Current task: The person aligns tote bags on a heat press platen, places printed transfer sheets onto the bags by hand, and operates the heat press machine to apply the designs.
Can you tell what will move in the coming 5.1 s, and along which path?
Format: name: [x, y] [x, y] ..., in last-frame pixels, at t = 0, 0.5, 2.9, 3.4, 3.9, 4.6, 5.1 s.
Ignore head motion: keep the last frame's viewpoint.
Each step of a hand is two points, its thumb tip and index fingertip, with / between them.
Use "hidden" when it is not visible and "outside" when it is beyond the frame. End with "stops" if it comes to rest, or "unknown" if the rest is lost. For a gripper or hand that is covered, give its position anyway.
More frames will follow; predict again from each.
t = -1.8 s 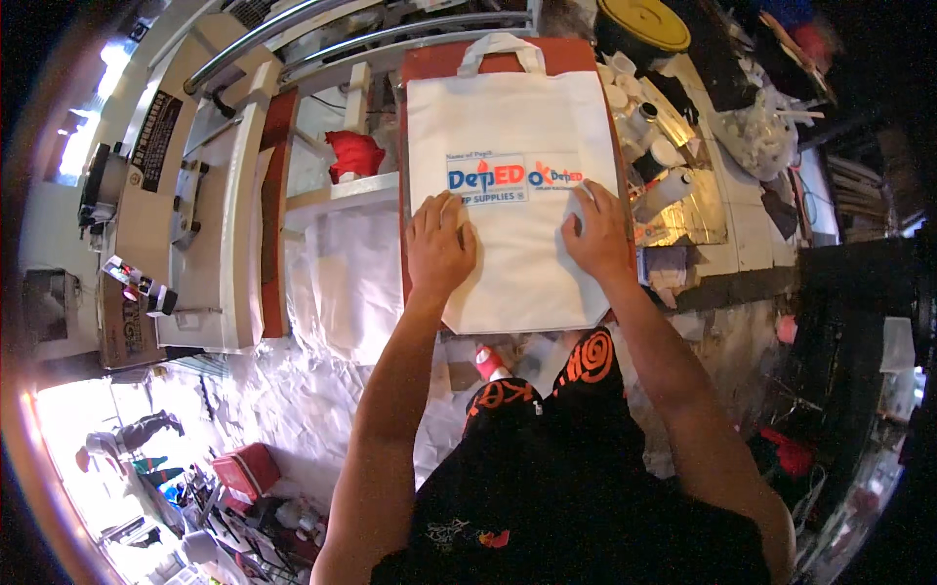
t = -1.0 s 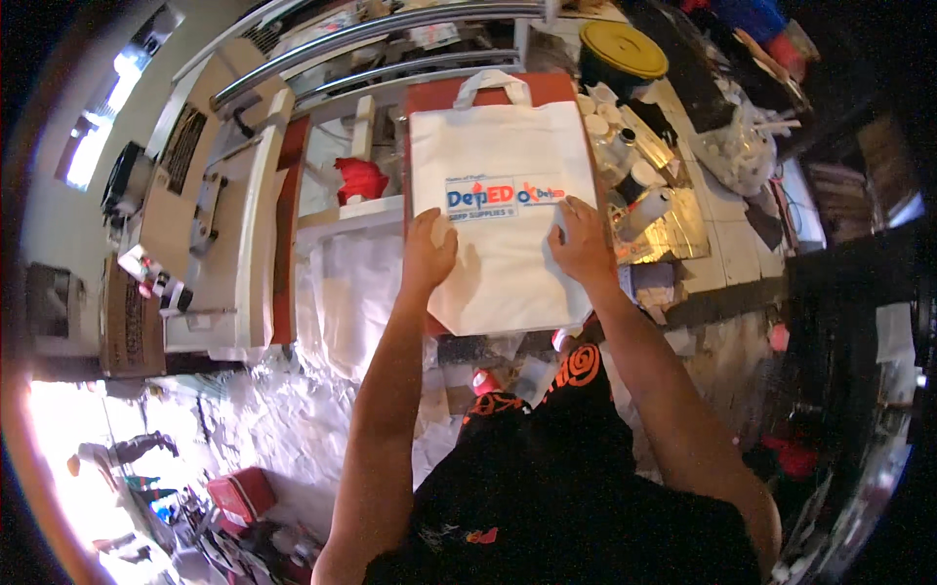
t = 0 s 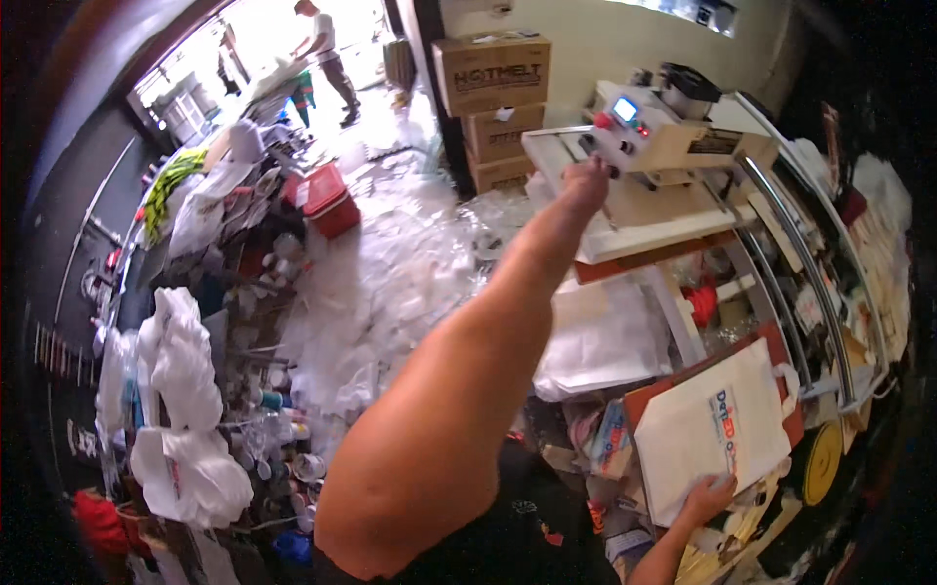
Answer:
heat press head with control panel: [659, 164] [657, 161] [751, 382] [766, 420] [774, 408] [761, 404] [761, 404]
left hand: [597, 182]/[602, 158] [595, 190]/[599, 162] [718, 431]/[722, 421] [418, 400]/[423, 395] [314, 422]/[315, 427] [321, 316]/[326, 322] [344, 286]/[346, 290]
right hand: [717, 480]/[736, 474] [719, 480]/[737, 475] [695, 493]/[724, 484] [717, 461]/[743, 452] [731, 448]/[742, 451] [655, 244]/[663, 248] [657, 247]/[669, 247]

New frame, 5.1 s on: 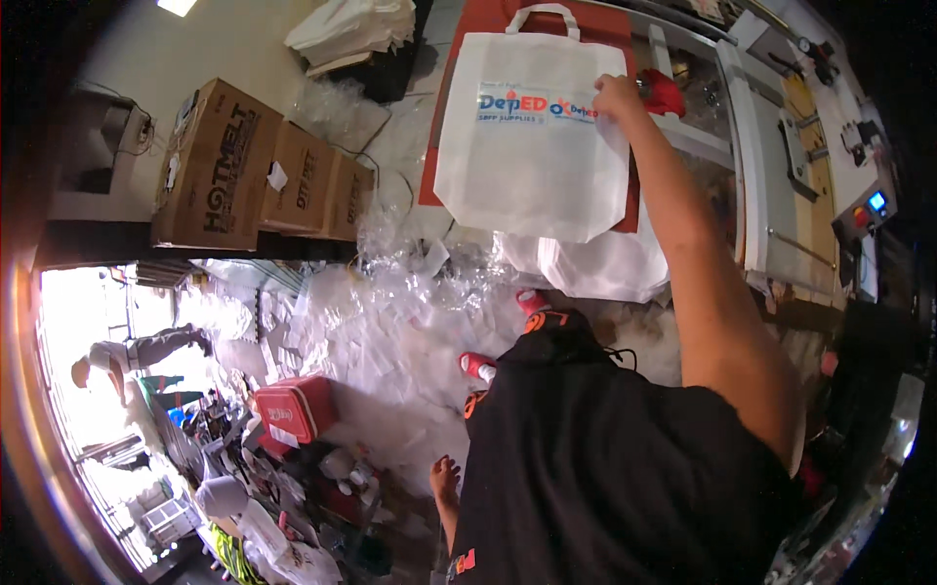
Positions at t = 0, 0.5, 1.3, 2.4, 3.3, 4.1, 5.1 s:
DepED logo transfer sheet: [537, 104] [435, 178] [523, 198] [537, 104] [535, 100] [499, 107] [510, 110]
left hand: [445, 457]/[445, 454] [403, 453]/[407, 450] [446, 195]/[446, 183] [482, 144]/[478, 120] unknown
right hand: [597, 99]/[598, 85] [454, 244]/[451, 237] [585, 152]/[593, 149] [584, 146]/[597, 126] [584, 146]/[599, 126] [578, 145]/[587, 120] [594, 136]/[604, 120]

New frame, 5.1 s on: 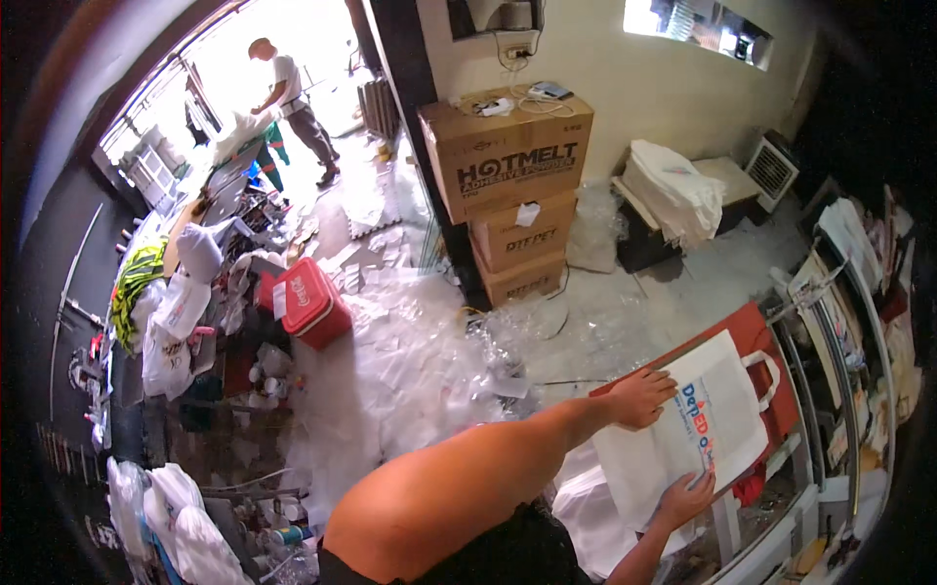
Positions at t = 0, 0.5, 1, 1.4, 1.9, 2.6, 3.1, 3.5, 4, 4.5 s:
left hand: [661, 412]/[675, 389] [647, 390]/[665, 381] [652, 407]/[672, 390] stops

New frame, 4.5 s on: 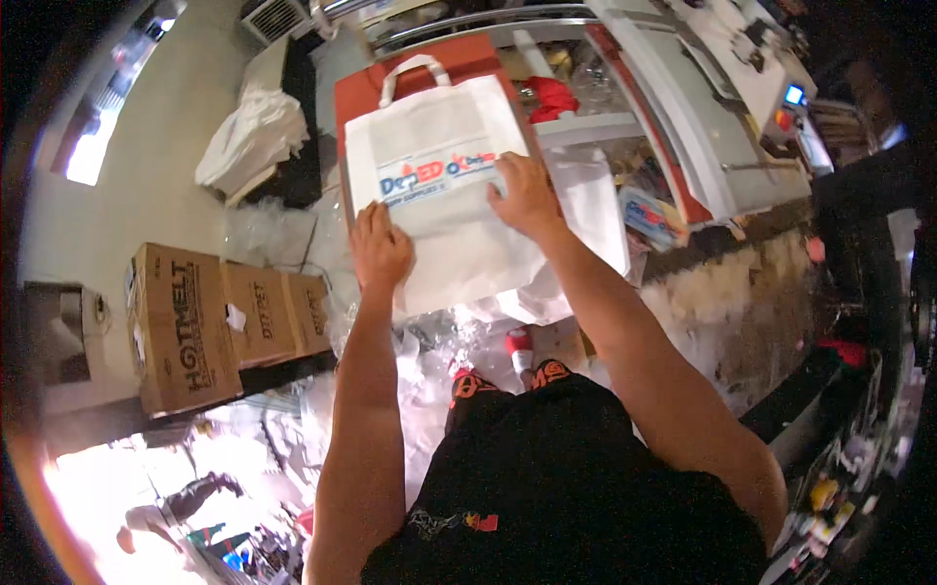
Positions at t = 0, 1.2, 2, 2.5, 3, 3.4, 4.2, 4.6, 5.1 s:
heat press head with control panel: [720, 88] [713, 87] [592, 76] [425, 136] [386, 139] [396, 151] stops
DepED logo transfer sheet: hidden hidden [713, 120] [713, 120] [713, 120] [713, 120] [655, 120] [650, 130] [621, 385]
left hand: [393, 229]/[380, 206] [385, 229]/[365, 206] [375, 406]/[355, 403] [498, 499]/[496, 494] [624, 500]/[630, 496] [594, 505]/[593, 502] [634, 444]/[632, 445] [643, 449]/[633, 449] [641, 524]/[626, 509]
right hand: [490, 187]/[499, 164] [746, 127]/[756, 122] [637, 164]/[653, 145] [439, 197]/[446, 173] [381, 193]/[383, 163] [639, 241]/[633, 210] [700, 103]/[697, 95] [708, 172]/[709, 169] [710, 332]/[699, 325]

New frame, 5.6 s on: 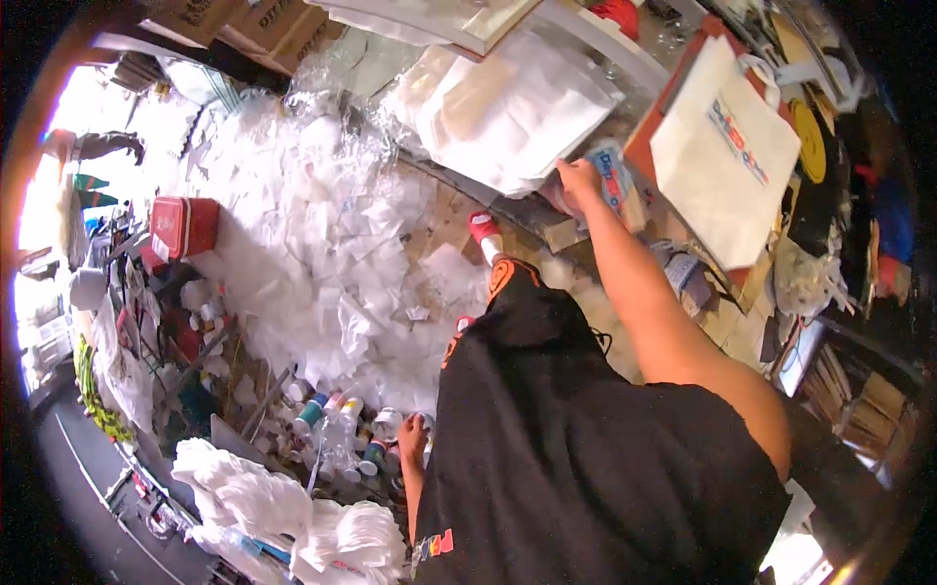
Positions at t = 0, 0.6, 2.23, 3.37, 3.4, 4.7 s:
blank white tote bag: [512, 114] [526, 126] [638, 222] [734, 156] [717, 144] [707, 147]
left hand: [415, 412]/[417, 411] [417, 373]/[412, 373] [562, 320]/[566, 307] [680, 102]/[683, 89] [662, 121]/[667, 105] [716, 168]/[725, 140]
right hand: [555, 160]/[567, 169] [550, 159]/[553, 169] [717, 286]/[701, 279] [778, 214]/[781, 203] [755, 216]/[757, 205] [742, 162]/[750, 165]

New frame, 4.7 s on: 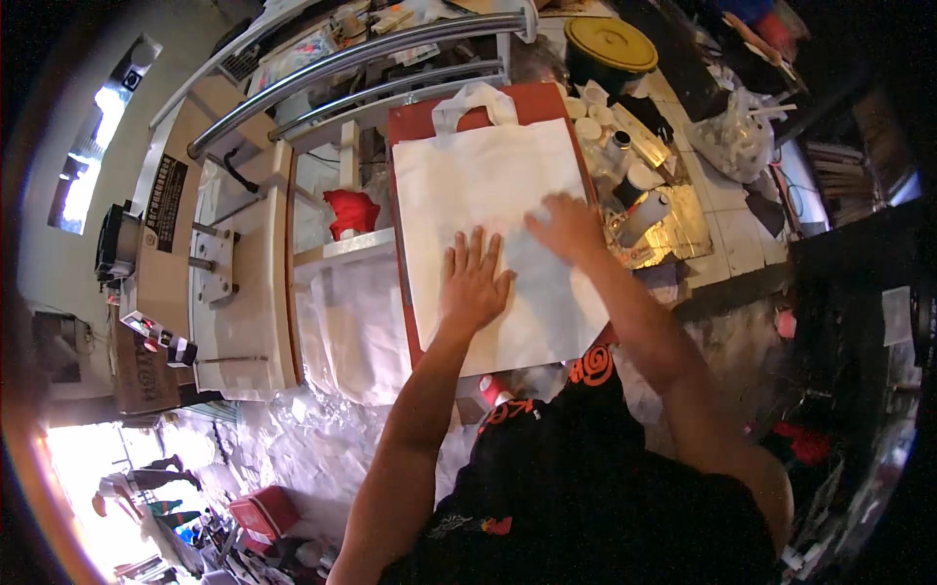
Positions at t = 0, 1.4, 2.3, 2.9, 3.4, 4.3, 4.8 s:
blank white tote bag: [501, 241] [499, 243] [512, 256] [498, 275] stops
DepED logo transfer sheet: hidden hidden hidden hidden hidden [533, 371] [530, 220]
left hand: [509, 270]/[494, 234] [509, 274]/[494, 237] [425, 312]/[411, 290] [384, 333]/[375, 320] [422, 482]/[417, 480] [508, 422]/[512, 414] [507, 430]/[505, 425]
right hand: [533, 222]/[549, 206] [523, 188]/[531, 156] [606, 268]/[626, 247] [654, 292]/[647, 287] [543, 341]/[549, 336] [585, 333]/[584, 326] [591, 216]/[590, 212]

